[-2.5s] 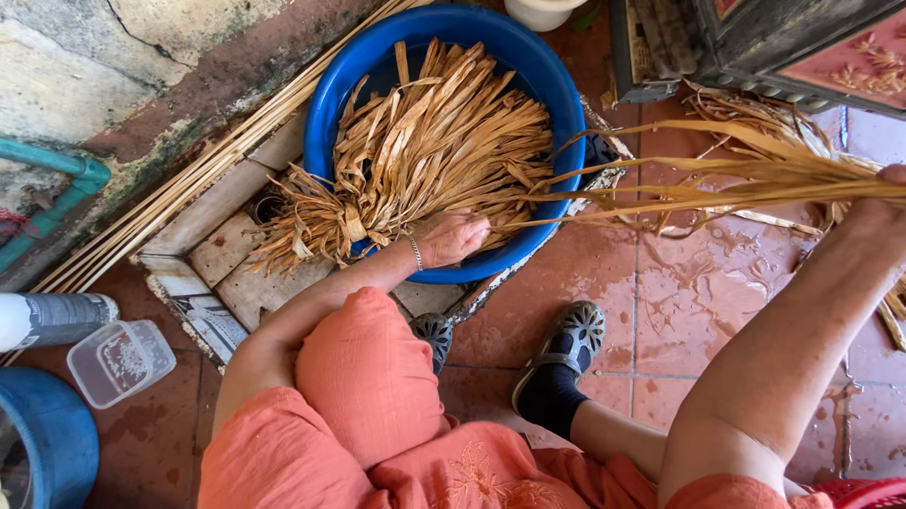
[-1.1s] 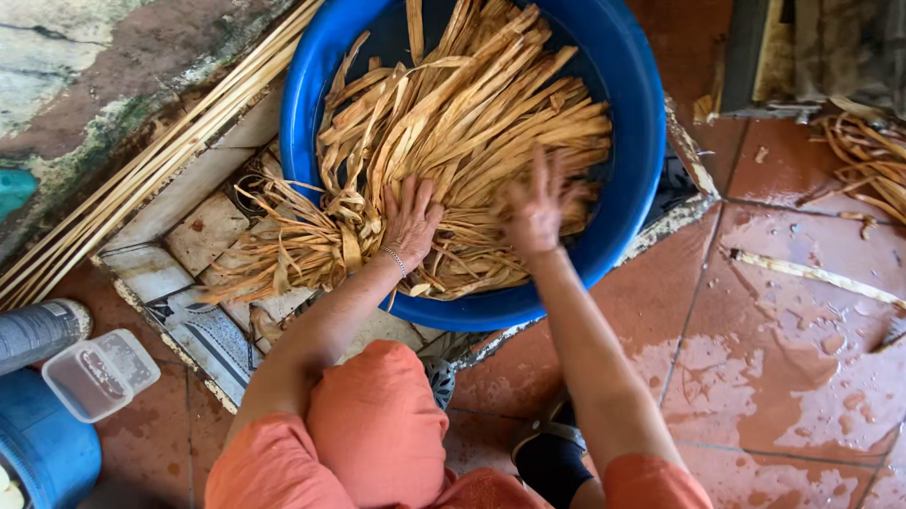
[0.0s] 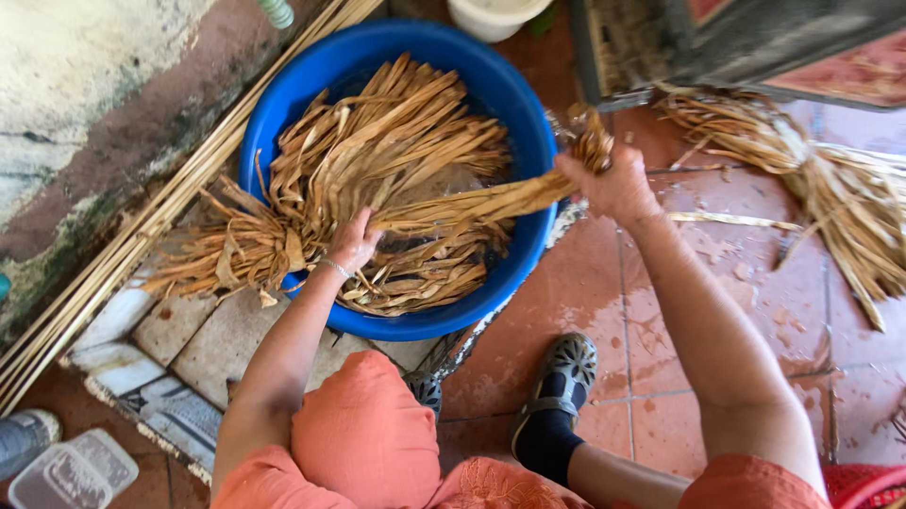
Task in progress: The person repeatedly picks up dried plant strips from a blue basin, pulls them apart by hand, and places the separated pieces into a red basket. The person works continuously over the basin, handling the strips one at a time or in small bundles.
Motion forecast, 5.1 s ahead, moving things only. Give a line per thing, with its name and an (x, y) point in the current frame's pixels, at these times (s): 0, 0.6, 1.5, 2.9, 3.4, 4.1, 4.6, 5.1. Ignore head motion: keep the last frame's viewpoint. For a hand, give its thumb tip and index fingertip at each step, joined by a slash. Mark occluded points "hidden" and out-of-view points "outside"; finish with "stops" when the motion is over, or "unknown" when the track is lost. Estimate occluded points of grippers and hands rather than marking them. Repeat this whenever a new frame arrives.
thick bunch of dried plant strips: (488, 202) (570, 209) (517, 229) (494, 250) (485, 251) (485, 271) (513, 267) (506, 236)
left hand: (385, 230)/(381, 212) (555, 241)/(555, 226) (542, 272)/(543, 214) (534, 245)/(531, 237) (528, 246)/(520, 241) (518, 234)/(520, 216) (528, 275)/(523, 263) (513, 245)/(496, 237)
right hand: (560, 161)/(570, 152) (629, 189)/(631, 165) (548, 182)/(542, 175) (621, 219)/(644, 178) (579, 215)/(572, 207) (531, 269)/(509, 247) (556, 250)/(557, 229) (538, 238)/(553, 233)

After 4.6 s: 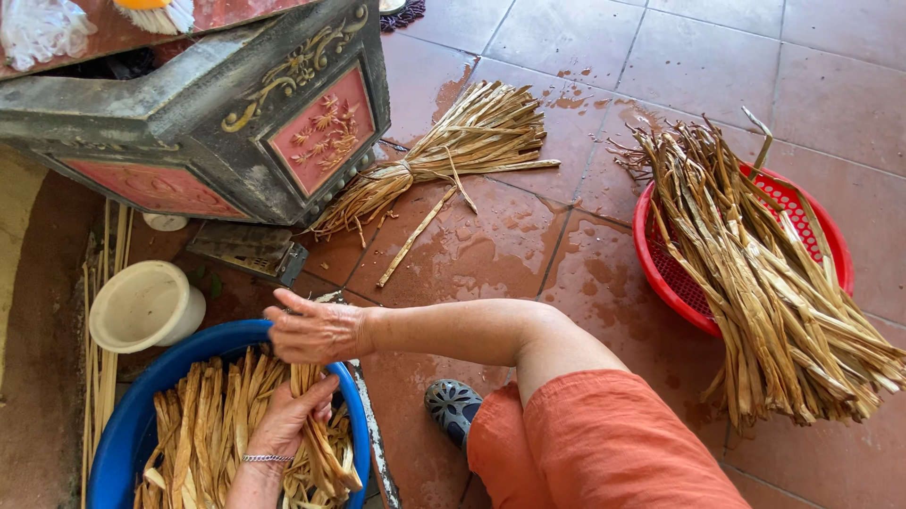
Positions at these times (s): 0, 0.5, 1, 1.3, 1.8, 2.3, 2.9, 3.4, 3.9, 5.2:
thick bunch of dried plant strips: (307, 393) (302, 380) (297, 375) (292, 375) (308, 331) (321, 348) (319, 339) (309, 344) (317, 336) (304, 399)
left hand: (332, 382)/(326, 379) (326, 374)/(316, 383) (301, 365)/(293, 368) (301, 362)/(287, 367) (319, 340)/(297, 356) (357, 356)/(338, 365) (312, 332)/(296, 324) (305, 333)/(288, 337) (313, 353)/(300, 343) (306, 391)/(287, 405)
right hand: (308, 356)/(283, 350) (307, 360)/(308, 348) (315, 368)/(314, 368) (310, 381)/(312, 371) (328, 340)/(314, 312) (312, 334)/(299, 332) (330, 350)/(335, 330) (318, 362)/(337, 354) (326, 326)/(334, 307) (302, 409)/(316, 402)

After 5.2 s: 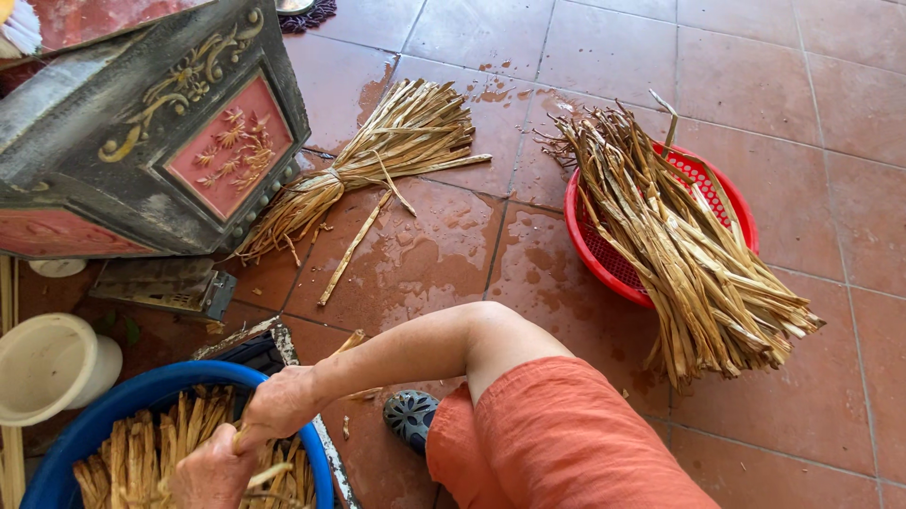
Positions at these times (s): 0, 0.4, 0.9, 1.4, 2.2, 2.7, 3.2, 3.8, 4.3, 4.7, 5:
thick bunch of dried plant strips: (248, 436) (239, 440) (245, 423) (240, 440) (247, 428) (291, 384) (732, 160) (743, 279) (680, 229) hidden hidden
left hand: (250, 427)/(230, 446) (220, 426)/(207, 451) (256, 432)/(247, 428) (266, 440)/(259, 440) (231, 445)/(215, 461) (254, 484)/(234, 480) (243, 486)/(229, 465) outside/(204, 505) outside (244, 489)/(241, 486) (269, 475)/(270, 471)
right hand: (244, 449)/(261, 437) (209, 458)/(241, 461) (257, 447)/(234, 411) (260, 444)/(249, 422) (283, 413)/(284, 402) (335, 342)/(319, 328) (731, 149)/(710, 118) (750, 298)/(755, 263) (670, 264)/(675, 244) (458, 267)/(446, 254) (371, 308)/(362, 297)

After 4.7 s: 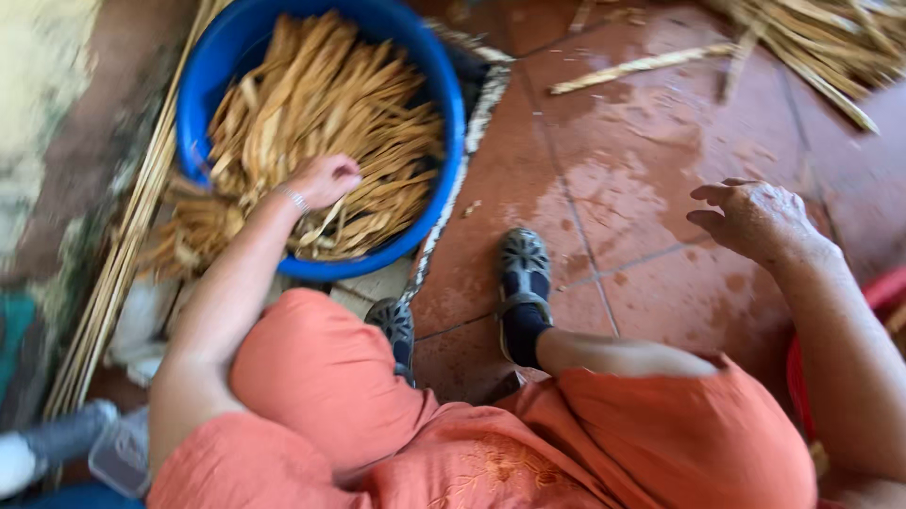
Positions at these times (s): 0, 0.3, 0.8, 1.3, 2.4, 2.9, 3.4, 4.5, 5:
large tied bundle of dried plant strips: (297, 141) (297, 141) (297, 141) (297, 141) (307, 133) (284, 163) (263, 149) stops
thin bunch of dried plant strips: hidden hidden hidden hidden (497, 71) (505, 47) outside (452, 8) (479, 43)
left hand: (361, 180)/(359, 174) (379, 186)/(380, 182) (377, 194)/(376, 180) (360, 196)/(355, 195) (284, 252)/(271, 217) (312, 223)/(292, 208) (293, 10)/(325, 13) (389, 179)/(386, 194) (377, 218)/(374, 228)
right hand: (694, 221)/(697, 196) (592, 170)/(593, 149) (514, 177)/(513, 165) (402, 160)/(383, 141) (605, 4)/(603, 3) (566, 35)/(562, 15) outside outside outside

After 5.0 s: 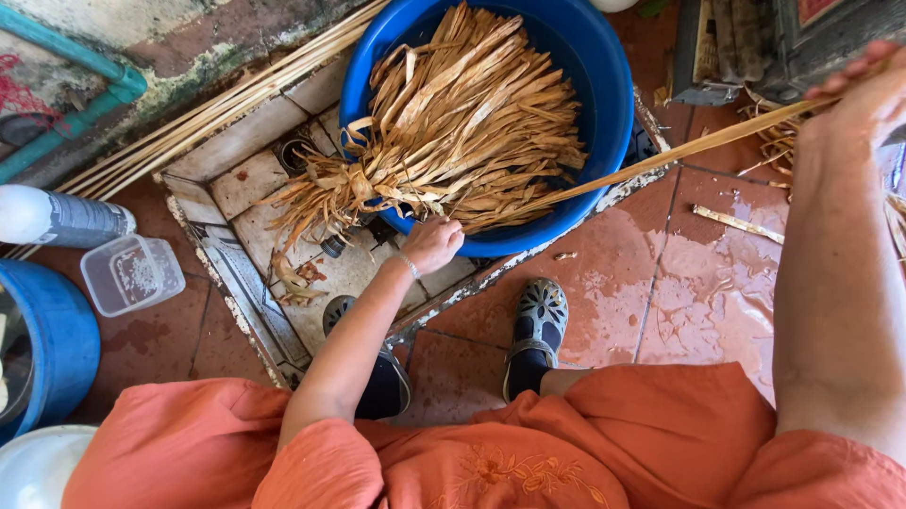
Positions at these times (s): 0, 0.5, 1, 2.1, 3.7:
thin bunch of dried plant strips: (665, 158) (686, 168) (555, 198) (632, 105) (721, 118)
left hand: (471, 228)/(461, 234) (480, 187)/(475, 191) (527, 190)/(531, 188) (576, 156)/(572, 174) (459, 134)/(450, 134)
right hand: outside/(898, 15) (730, 49)/(740, 48) (556, 129)/(538, 143) (692, 40)/(677, 54) (739, 5)/(741, 14)

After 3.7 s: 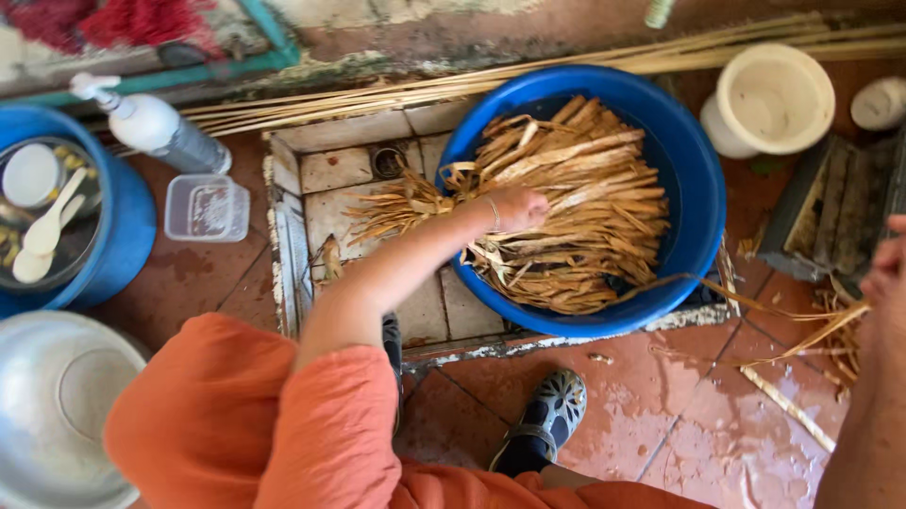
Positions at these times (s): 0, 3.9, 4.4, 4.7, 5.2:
thin bunch of dried plant strips: (807, 322) (771, 366) (806, 361) (787, 365) (813, 364)
right hand: (862, 232)/(861, 240) (805, 247)/(810, 249) (810, 249)/(812, 247) (802, 247)/(803, 255) (812, 254)/(815, 256)

